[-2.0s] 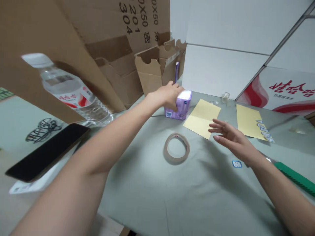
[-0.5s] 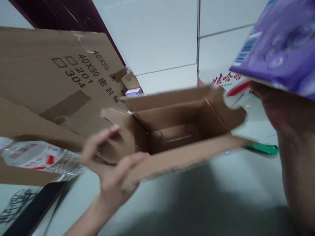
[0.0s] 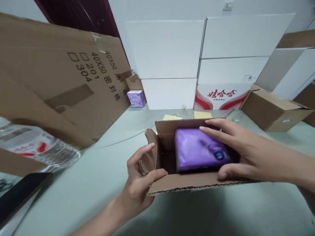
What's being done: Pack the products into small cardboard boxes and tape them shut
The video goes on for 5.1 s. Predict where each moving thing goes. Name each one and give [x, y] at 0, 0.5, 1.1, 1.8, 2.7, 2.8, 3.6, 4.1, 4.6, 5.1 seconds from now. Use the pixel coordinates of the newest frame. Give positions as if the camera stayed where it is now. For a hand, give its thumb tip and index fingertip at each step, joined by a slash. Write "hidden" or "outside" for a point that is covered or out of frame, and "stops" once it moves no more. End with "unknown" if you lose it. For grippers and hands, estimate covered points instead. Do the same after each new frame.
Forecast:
purple tissue pack: [201, 150] [195, 160] hidden hidden hidden hidden hidden hidden hidden hidden
small cardboard box: [192, 157] [197, 164] [197, 157] [201, 159] [201, 164] [203, 165] [208, 184] stops
roll of clear tape: [142, 162] [142, 162] [142, 162] [146, 163] [188, 133] [190, 135] [195, 134] [213, 150] [207, 146] [202, 140]
left hand: [155, 173]/[167, 172] [164, 199]/[168, 185] [161, 158]/[167, 148] [134, 173]/[142, 174] [185, 145]/[188, 140] [190, 149]/[192, 144] [199, 147]/[203, 135] [211, 174]/[225, 162] [204, 165]/[192, 168] [198, 159]/[207, 142]
right hand: [218, 170]/[200, 128] [222, 143]/[218, 115] [227, 160]/[211, 142] [228, 156]/[215, 139] [225, 157]/[210, 141] [225, 158]/[210, 142] [229, 142]/[225, 122] [221, 135]/[210, 134] [215, 136]/[204, 134] [221, 130]/[213, 118]

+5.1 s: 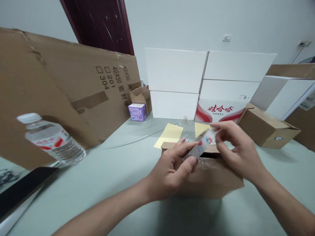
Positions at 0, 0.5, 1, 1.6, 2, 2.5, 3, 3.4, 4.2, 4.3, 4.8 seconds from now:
roll of clear tape: [201, 146] [195, 147] [194, 149] [190, 149] [189, 149] [191, 150] [190, 149] [189, 149] [196, 151] [197, 149] [202, 147]
left hand: [197, 158]/[205, 146] [201, 168]/[211, 156] [201, 168]/[209, 160] [195, 166]/[205, 160] [194, 165]/[203, 160] [195, 165]/[203, 164] [194, 163]/[202, 163] [193, 163]/[202, 159] [192, 163]/[201, 150] [191, 161]/[200, 157] [182, 145]/[184, 149]
right hand: [216, 139]/[210, 129] [209, 153]/[201, 151] [211, 153]/[202, 153] [203, 155]/[196, 154] [200, 156]/[194, 152] [200, 156]/[196, 153] [199, 158]/[193, 151] [205, 153]/[195, 150] [203, 157]/[212, 160] [203, 153]/[211, 157] [208, 154]/[212, 130]

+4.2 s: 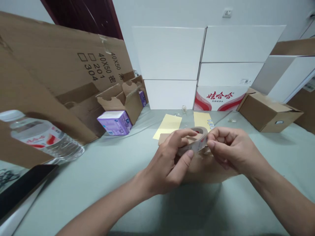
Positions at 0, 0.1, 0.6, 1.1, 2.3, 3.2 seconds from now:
roll of clear tape: [194, 140] [195, 137] [201, 134] [220, 139] [213, 143] [211, 143]
left hand: [190, 152]/[200, 138] [189, 150]/[199, 145] [178, 134]/[181, 138] [197, 137]/[194, 145] [188, 138]/[187, 149] [187, 140]/[185, 146]
right hand: [202, 145]/[212, 148] [202, 141]/[211, 145] [208, 141]/[211, 115] [232, 139]/[218, 135] [229, 144]/[216, 127] [201, 135]/[202, 140]

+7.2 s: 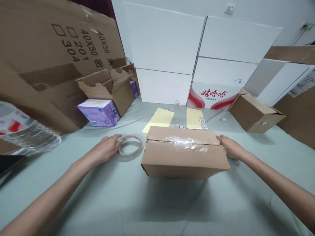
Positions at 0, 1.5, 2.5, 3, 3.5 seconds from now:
small cardboard box: [185, 154] [185, 165] hidden hidden [155, 190]
blue-bordered label sticker: hidden hidden [170, 197] [162, 202] [170, 199]
left hand: [130, 139]/[129, 136] [151, 175]/[185, 129] unknown
right hand: [214, 142]/[215, 141] [192, 132]/[192, 128] [177, 185]/[174, 201] [166, 187]/[177, 164] [165, 204]/[196, 133]

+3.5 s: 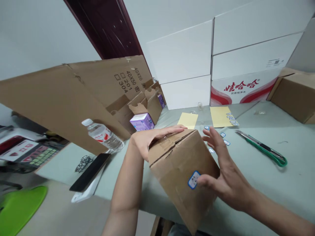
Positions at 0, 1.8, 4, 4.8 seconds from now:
small cardboard box: [183, 174] hidden [282, 102] [282, 102]
purple tissue pack: [142, 122] [142, 122] [222, 139] [210, 153]
small cardboard box: [145, 106] [145, 106] [194, 166] [220, 153]
blue-bordered label sticker: [194, 180] hidden outside outside
left hand: [165, 167]/[185, 131] [152, 126]/[132, 119] [177, 175]/[183, 163] [181, 184]/[183, 171]

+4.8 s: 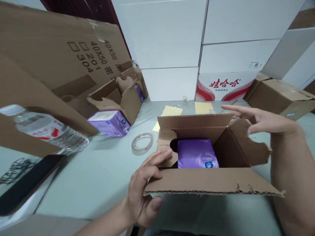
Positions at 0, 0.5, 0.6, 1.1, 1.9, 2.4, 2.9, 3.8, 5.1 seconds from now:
roll of clear tape: [143, 143] [143, 143] [143, 143] [143, 144] [182, 127] [196, 132] [197, 131] [180, 139] [176, 139]
small cardboard box: [207, 154] [201, 151] [201, 151] [202, 152] [205, 154] [207, 160] stops
left hand: [160, 198]/[163, 179] [163, 147]/[158, 134] [165, 147]/[167, 139] [134, 158]/[142, 148] [186, 137]/[188, 126] [197, 148]/[204, 145] [193, 146]/[194, 142] [188, 127]/[180, 137] [172, 134]/[168, 146]
right hand: [235, 130]/[221, 107] [242, 144]/[221, 135] [238, 150]/[220, 140] [231, 149]/[218, 140] [229, 149]/[217, 142] [211, 141]/[215, 136] [215, 128]/[219, 134] [203, 139]/[205, 144] [190, 143]/[204, 142]

